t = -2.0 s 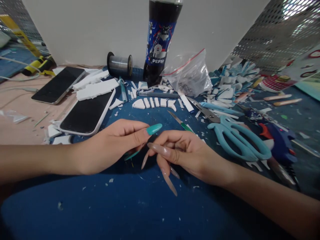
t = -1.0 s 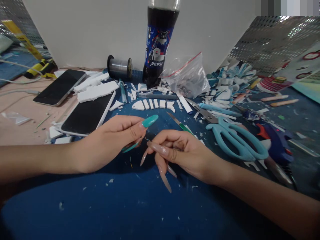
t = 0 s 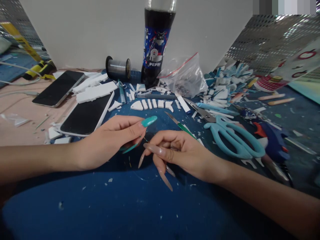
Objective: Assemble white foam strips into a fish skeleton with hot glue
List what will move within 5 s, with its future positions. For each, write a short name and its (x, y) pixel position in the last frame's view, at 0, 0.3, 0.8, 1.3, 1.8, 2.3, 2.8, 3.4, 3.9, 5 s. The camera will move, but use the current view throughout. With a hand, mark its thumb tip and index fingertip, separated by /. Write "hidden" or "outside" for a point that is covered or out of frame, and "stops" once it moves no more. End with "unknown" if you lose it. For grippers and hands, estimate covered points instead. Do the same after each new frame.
thin clear fishing line: (145, 139) (145, 141) (148, 144) (150, 140) (148, 140) (148, 139) (147, 140) (150, 146) (148, 140) (150, 139)
left hand: (148, 125)/(132, 145) (148, 126)/(129, 144) (156, 132)/(140, 152) (147, 121)/(132, 147) (146, 121)/(133, 144) (144, 122)/(134, 145) (148, 122)/(135, 147) (154, 130)/(138, 149) (149, 122)/(132, 147) (143, 124)/(136, 140)
right hand: (148, 148)/(147, 156) (149, 149)/(148, 157) (153, 152)/(150, 159) (156, 151)/(152, 158) (152, 149)/(145, 154) (152, 148)/(146, 155) (151, 148)/(145, 155) (151, 150)/(144, 160) (154, 148)/(147, 149) (159, 133)/(165, 152)

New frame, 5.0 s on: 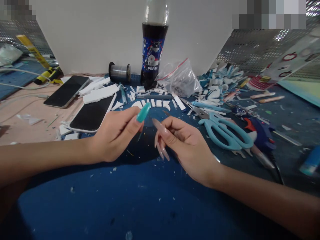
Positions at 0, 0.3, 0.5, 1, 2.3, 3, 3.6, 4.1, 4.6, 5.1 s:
thin clear fishing line: (149, 130) (157, 130) (157, 131) (158, 132) (156, 132) (157, 132) (154, 135) stops
left hand: (143, 117)/(137, 132) (152, 137)/(145, 137) (152, 139)/(151, 136) (146, 145)/(149, 147) (144, 132)/(138, 138) (150, 125)/(143, 142) stops
right hand: (156, 124)/(161, 140) (165, 116)/(168, 131) (161, 120)/(165, 132) (163, 118)/(165, 133) (166, 116)/(167, 132) (165, 124)/(170, 145) (158, 130)/(166, 148) stops

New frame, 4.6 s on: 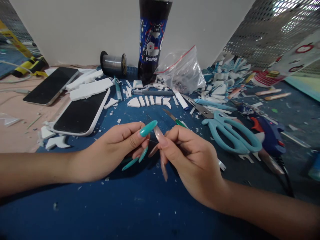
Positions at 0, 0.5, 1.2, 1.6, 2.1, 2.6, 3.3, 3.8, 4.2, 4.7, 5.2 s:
thin clear fishing line: (154, 141) (154, 141) (153, 141) (152, 141) (151, 139) (149, 138) (149, 136) (153, 131) (153, 130) (153, 131) (150, 133)
left hand: (152, 128)/(142, 151) (151, 128)/(141, 151) (151, 129)/(140, 151) (152, 132)/(140, 153) (143, 135)/(136, 152) (135, 133)/(129, 148) (137, 128)/(133, 136) (136, 135)/(136, 137) (139, 132)/(135, 135) (148, 124)/(139, 142) (146, 125)/(138, 142)
right hand: (157, 135)/(169, 159) (158, 135)/(169, 158) (156, 135)/(167, 156) (151, 134)/(159, 153) (160, 128)/(151, 155) (147, 151)/(167, 179) (157, 128)/(164, 158) (164, 124)/(170, 154) (163, 123)/(168, 153) (168, 128)/(173, 158) (163, 134)/(170, 160)

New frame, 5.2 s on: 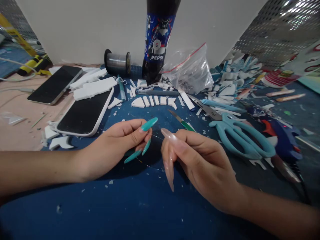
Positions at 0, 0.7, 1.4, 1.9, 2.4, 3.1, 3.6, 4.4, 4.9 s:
left hand: (152, 127)/(144, 145) (151, 126)/(143, 145) (152, 125)/(143, 146) (151, 126)/(143, 144) (152, 126)/(144, 145) (153, 126)/(144, 144) (153, 126)/(143, 145) (150, 133)/(137, 151) (145, 135)/(133, 152)
right hand: (172, 138)/(179, 167) (169, 136)/(175, 167) (170, 137)/(176, 168) (168, 137)/(174, 168) (167, 136)/(174, 165) (167, 139)/(173, 167) (164, 139)/(174, 167) (163, 132)/(164, 163) (167, 129)/(171, 158)

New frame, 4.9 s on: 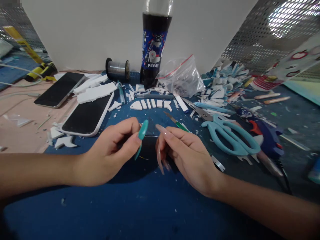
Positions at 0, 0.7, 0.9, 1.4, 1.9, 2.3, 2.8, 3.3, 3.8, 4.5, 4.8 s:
left hand: (142, 132)/(131, 147) (143, 133)/(137, 138) (145, 134)/(138, 133) (139, 136)/(142, 139) (151, 132)/(143, 147) (148, 130)/(141, 144) (148, 130)/(141, 143) (148, 130)/(141, 143) (148, 131)/(145, 143) (152, 132)/(148, 150) (148, 132)/(144, 150)
right hand: (160, 127)/(164, 152) (162, 128)/(165, 152) (163, 130)/(165, 156) (165, 130)/(165, 155) (169, 126)/(164, 151) (163, 133)/(160, 157) (159, 132)/(157, 159) (159, 133)/(157, 160) (159, 133)/(159, 160) (156, 136)/(156, 158) (159, 130)/(155, 155)

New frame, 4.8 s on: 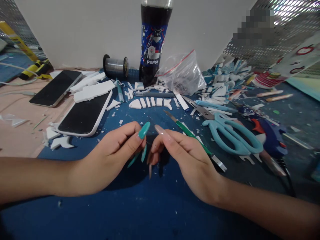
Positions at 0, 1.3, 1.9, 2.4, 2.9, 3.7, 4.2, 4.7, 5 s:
thin clear fishing line: (150, 139) (149, 144) (153, 134) (158, 135) (158, 130) (156, 140) (157, 140) (156, 139) (155, 138)
left hand: (147, 131)/(143, 151) (138, 133)/(131, 146) (142, 120)/(135, 125) (143, 126)/(146, 129) (149, 119)/(143, 129) (152, 131)/(147, 145) (152, 130)/(146, 147) (152, 130)/(147, 146) (150, 131)/(142, 152)
right hand: (159, 130)/(154, 156) (155, 139)/(165, 163) (168, 125)/(169, 147) (167, 124)/(170, 149) (172, 122)/(172, 146) (163, 133)/(167, 160) (162, 133)/(167, 160) (162, 132)/(169, 159) (159, 131)/(169, 157)

